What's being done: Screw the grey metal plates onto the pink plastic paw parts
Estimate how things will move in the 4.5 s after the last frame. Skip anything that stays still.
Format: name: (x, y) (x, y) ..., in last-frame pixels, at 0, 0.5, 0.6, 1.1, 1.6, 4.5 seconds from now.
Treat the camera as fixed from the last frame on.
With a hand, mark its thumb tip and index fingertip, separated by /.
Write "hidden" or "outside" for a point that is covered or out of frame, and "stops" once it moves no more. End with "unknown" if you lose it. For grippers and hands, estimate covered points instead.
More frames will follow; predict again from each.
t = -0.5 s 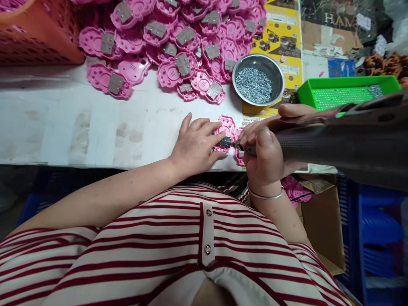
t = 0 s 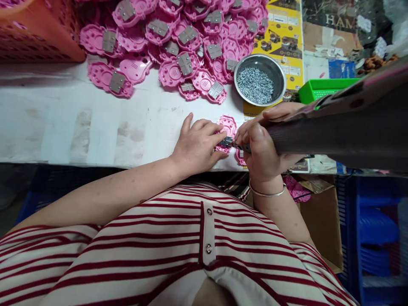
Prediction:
grey electric screwdriver: (325, 136) (383, 159) (396, 159) outside outside (315, 130)
right hand: (247, 125)/(264, 114) (335, 123)/(361, 108) (360, 129)/(390, 120) (321, 145)/(357, 130) (335, 138)/(369, 120) (239, 128)/(254, 112)

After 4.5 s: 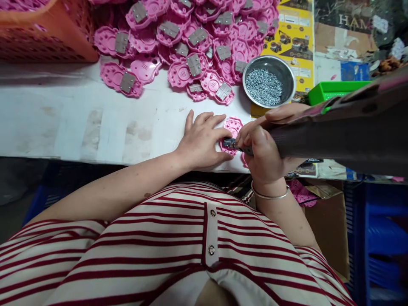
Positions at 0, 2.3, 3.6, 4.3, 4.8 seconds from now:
grey electric screwdriver: (325, 136) (368, 181) hidden (353, 162) (328, 123)
left hand: (228, 150)/(230, 138) (248, 162)/(243, 159) (244, 160)/(242, 158) (230, 151)/(228, 151) (230, 155)/(227, 152)
right hand: (246, 132)/(262, 116) (352, 149)/(326, 154) unknown

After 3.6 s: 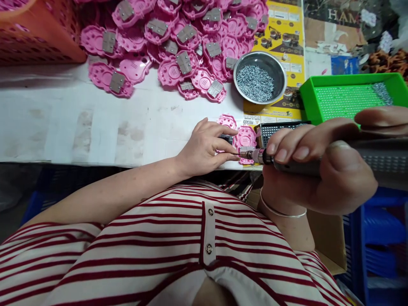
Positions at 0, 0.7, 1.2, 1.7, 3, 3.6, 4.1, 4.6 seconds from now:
grey electric screwdriver: hidden (337, 150) (318, 116) (312, 112) hidden (330, 140) (354, 164) (376, 186)
pink paw part with black plate: (226, 131) (225, 134) (226, 133) (226, 134) (225, 132) (224, 131) (223, 129) (219, 125)
left hand: (239, 156)/(237, 154) (224, 147)/(223, 147) (225, 152)/(222, 149) (225, 151)/(224, 150) (223, 151)/(222, 148) (226, 154)/(219, 150) (234, 160)/(226, 157) (242, 171)/(242, 135)

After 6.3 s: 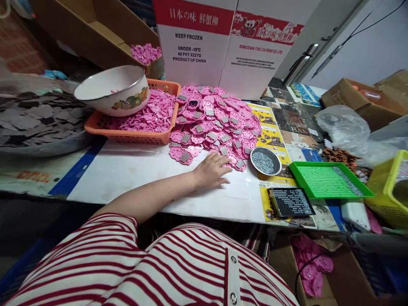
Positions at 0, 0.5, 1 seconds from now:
left hand: (229, 182)/(231, 171) (224, 180)/(226, 171) (210, 178)/(207, 159)

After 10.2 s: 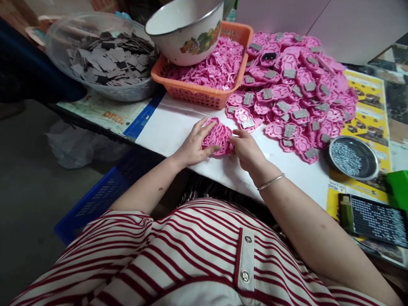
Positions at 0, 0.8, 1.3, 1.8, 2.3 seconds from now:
stack of pink paw parts: (217, 138) (216, 141) (210, 139) (200, 134) (200, 134)
pink paw part without plate: hidden (236, 147) (225, 141) (225, 137) (229, 138)
pink paw part without plate: hidden (201, 130) (185, 118) (175, 119) (174, 118)
pink paw part without plate: hidden (195, 127) (177, 119) (159, 105) (163, 101)
left hand: (219, 147)/(216, 122) (201, 134)/(200, 120) (180, 125)/(178, 110) (161, 112)/(158, 99) (178, 124)/(173, 108)
right hand: (227, 130)/(228, 131) (242, 147)/(244, 138) (229, 142)/(232, 133) (230, 136)/(233, 128) (235, 140)/(237, 131)

